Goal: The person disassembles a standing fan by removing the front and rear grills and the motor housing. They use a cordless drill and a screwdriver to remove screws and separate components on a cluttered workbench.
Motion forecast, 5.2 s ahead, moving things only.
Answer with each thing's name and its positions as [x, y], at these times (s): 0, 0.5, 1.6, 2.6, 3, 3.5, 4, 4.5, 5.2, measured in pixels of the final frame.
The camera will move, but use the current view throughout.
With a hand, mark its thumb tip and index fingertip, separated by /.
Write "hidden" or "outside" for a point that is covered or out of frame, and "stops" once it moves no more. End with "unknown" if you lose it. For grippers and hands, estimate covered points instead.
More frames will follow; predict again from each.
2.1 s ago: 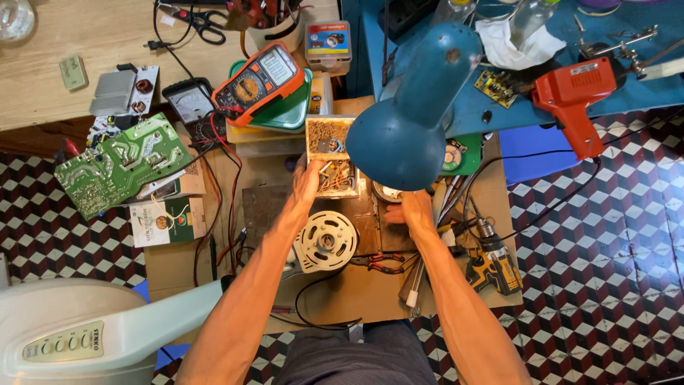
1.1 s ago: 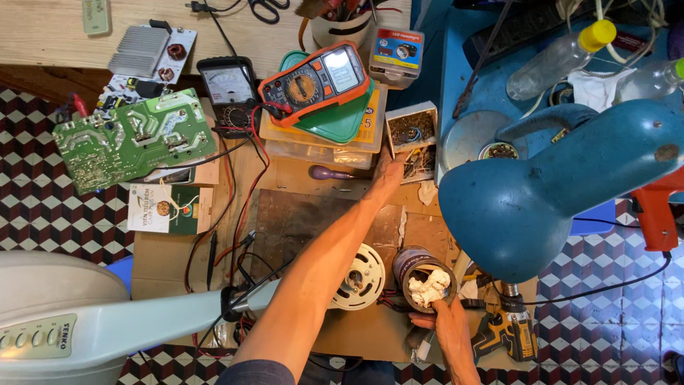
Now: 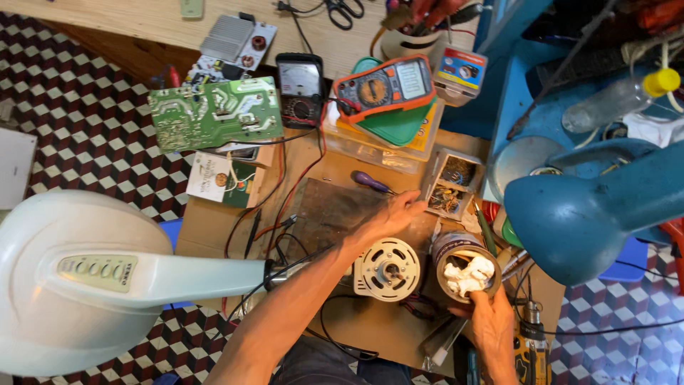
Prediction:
blue tin can with white contents: [464, 267] [313, 202] [302, 154] [295, 153] stops
black power cord: [324, 319] [324, 319] [324, 319] [324, 319] [299, 263] [299, 255] outside outside [252, 282]
left hand: [422, 207]/[415, 193] [299, 207]/[286, 188] [293, 162]/[292, 158] [195, 331]/[223, 323] [208, 327]/[221, 317] [191, 334]/[206, 323] outside outside outside
right hand: [477, 288]/[477, 273] [331, 206]/[328, 192] [407, 285]/[421, 263] [392, 305]/[401, 259] [415, 271]/[415, 259] [428, 337]/[418, 318] outside outside/[313, 369] outside/[385, 374]

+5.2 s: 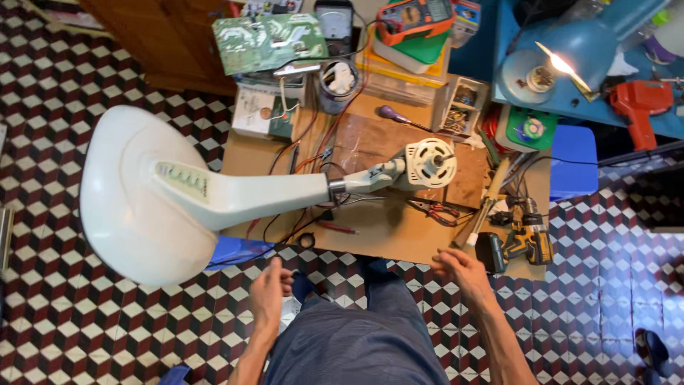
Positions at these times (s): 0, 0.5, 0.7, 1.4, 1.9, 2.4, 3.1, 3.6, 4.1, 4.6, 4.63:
white standing fan without grills: [262, 196] [260, 199] [258, 191] [270, 184] [257, 193] [258, 213] [200, 214] [236, 205] [232, 225] stops
black power cord: [280, 242] [181, 231] stops
left hand: [275, 259]/[291, 273] [464, 192]/[442, 133] [455, 187]/[433, 134] [459, 180]/[438, 134] [453, 180]/[422, 139] [245, 237]/[268, 213] [227, 171]/[238, 145] [226, 199]/[245, 181] [238, 218]/[250, 199] [240, 212]/[256, 196] [239, 212]/[255, 196]
right hand: [445, 253]/[440, 249] [436, 163]/[427, 166] [433, 164]/[421, 173] [423, 181]/[423, 191] [421, 185]/[415, 194] [445, 148]/[430, 152] [432, 139]/[415, 151] [416, 161]/[399, 178] [407, 171]/[400, 199] [394, 166]/[385, 193] [394, 165]/[384, 194]

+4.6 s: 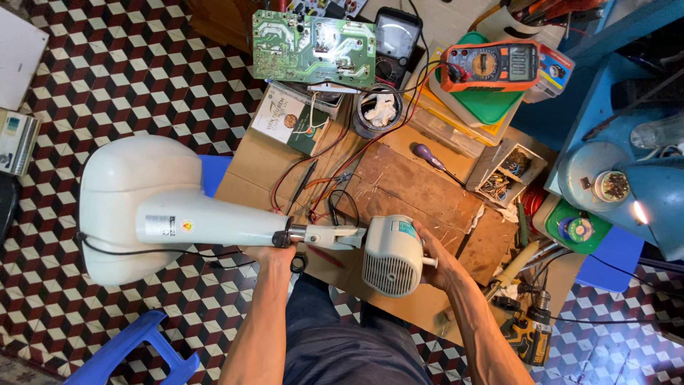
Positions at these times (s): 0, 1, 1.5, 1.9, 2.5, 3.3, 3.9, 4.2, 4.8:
blue tin can with white contents: [378, 112] [378, 112] [381, 121] [383, 161] [476, 244] [434, 235] hidden hidden hidden
white standing fan without grills: [231, 224] [228, 218] [220, 214] [230, 213] [240, 236] [248, 257] [238, 256] [217, 245] [295, 256]
small white oscillation knob: [430, 262] [430, 262] [430, 262] [430, 262] [430, 262] [430, 262] [457, 248] [449, 249] [453, 231]
left hand: [238, 228]/[259, 214] [386, 295]/[390, 233] [381, 296]/[386, 235] [386, 289]/[390, 232] [394, 290]/[395, 224] [400, 284]/[393, 208] [401, 293]/[399, 203] [424, 273]/[413, 208] [440, 238]/[441, 217]
right hand: [419, 222]/[399, 246] [427, 217]/[422, 242] [371, 138]/[373, 134] [406, 188]/[413, 179] [468, 271]/[475, 263] [420, 269]/[425, 251] [459, 227]/[448, 231] [460, 226]/[440, 224] [456, 229]/[443, 218]

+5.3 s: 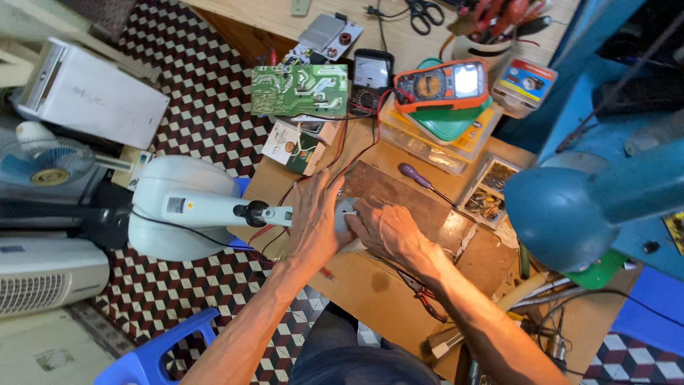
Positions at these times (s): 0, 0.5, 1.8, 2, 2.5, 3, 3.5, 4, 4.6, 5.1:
white standing fan without grills: [217, 210] [210, 208] [215, 206] [203, 209] [191, 221] [183, 228] [188, 228] [180, 227] [180, 227] [194, 211]
small white oscillation knob: [351, 212] hidden [473, 236] [460, 243] [428, 264] [446, 302] [449, 312] [392, 297] [381, 342] [398, 317]
left hand: [349, 228]/[338, 183] [354, 229]/[342, 202] [342, 193]/[335, 177] [336, 190]/[330, 173] [328, 221]/[321, 199] [322, 217]/[320, 200] [299, 202]/[311, 187] [262, 200]/[276, 184] [419, 301]/[431, 287] [315, 170]/[311, 167]
right hand: [355, 223]/[364, 214] [358, 227]/[362, 217] [480, 251]/[477, 243] [475, 258]/[473, 249] [466, 272]/[464, 261] [493, 293]/[486, 271] [502, 299]/[493, 280] [439, 287]/[451, 276] [416, 300]/[426, 284] [433, 291]/[440, 284]

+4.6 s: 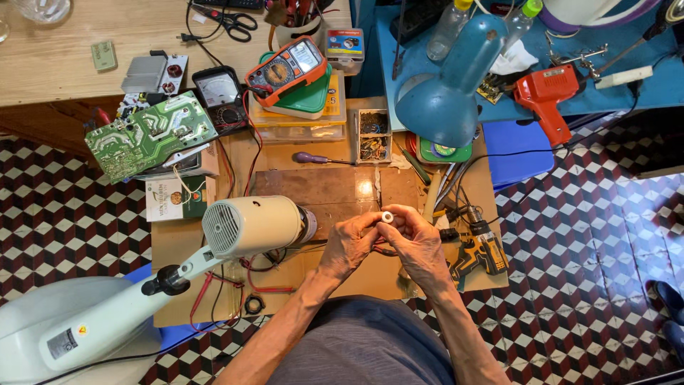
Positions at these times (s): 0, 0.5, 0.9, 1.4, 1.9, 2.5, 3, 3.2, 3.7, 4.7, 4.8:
blue tin can with white contents: [307, 224] [307, 224] [307, 224] [307, 224] [307, 224] [311, 208] [299, 217] [305, 208] [298, 224] stops
white standing fan without grills: [118, 312] [118, 299] [116, 306] [129, 291] [143, 283] [144, 293] [147, 289] [143, 289] [121, 285] [82, 308] [89, 308]
small white oscillation knob: [387, 217] [393, 220] [389, 180] hidden hidden hidden hidden hidden hidden hidden hidden
left hand: [384, 227]/[386, 213] [234, 181]/[226, 188] [270, 235]/[212, 182] [276, 242]/[222, 188] [280, 247]/[236, 193] [270, 246]/[222, 187] [283, 243]/[238, 185] [282, 243]/[239, 183] [283, 244]/[248, 180] [255, 264]/[215, 214] [260, 264]/[219, 218]
right hand: [382, 227]/[381, 212] [388, 223]/[388, 217] [394, 184]/[393, 180] [378, 214]/[375, 210] [327, 229]/[329, 220] [322, 211]/[325, 203] [303, 202]/[307, 188] [304, 200]/[319, 190] [302, 200]/[299, 195] [469, 294]/[458, 297] [476, 286]/[470, 292]

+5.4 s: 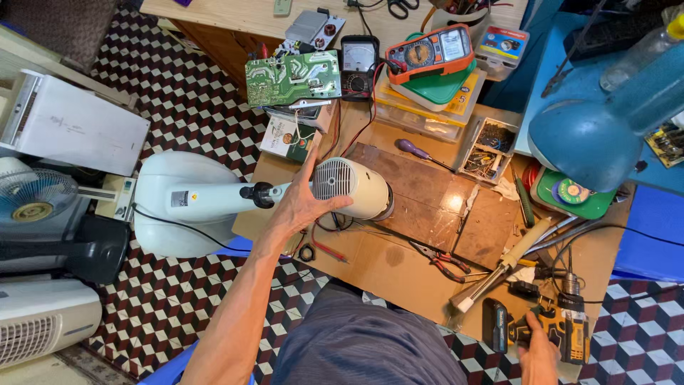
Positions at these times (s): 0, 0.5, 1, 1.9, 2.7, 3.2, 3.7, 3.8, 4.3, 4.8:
white standing fan without grills: [222, 199] [219, 198] [195, 199] [213, 195] stops
yellow and black cordless drill: [550, 329] [580, 375] [541, 353] [405, 279] [400, 212] [391, 204] [387, 199] [391, 195] [387, 187] [380, 195]
left hand: [351, 204]/[315, 146] [351, 204]/[334, 152] [335, 179]/[339, 167] [328, 225]/[322, 164] stops
right hand: [532, 310]/[541, 327] [556, 338]/[558, 345] outside [303, 258]/[323, 240] [299, 212]/[330, 198] [286, 202]/[315, 181] [281, 204]/[313, 180] [288, 203]/[321, 186] [281, 195]/[311, 174] [280, 199]/[310, 174]

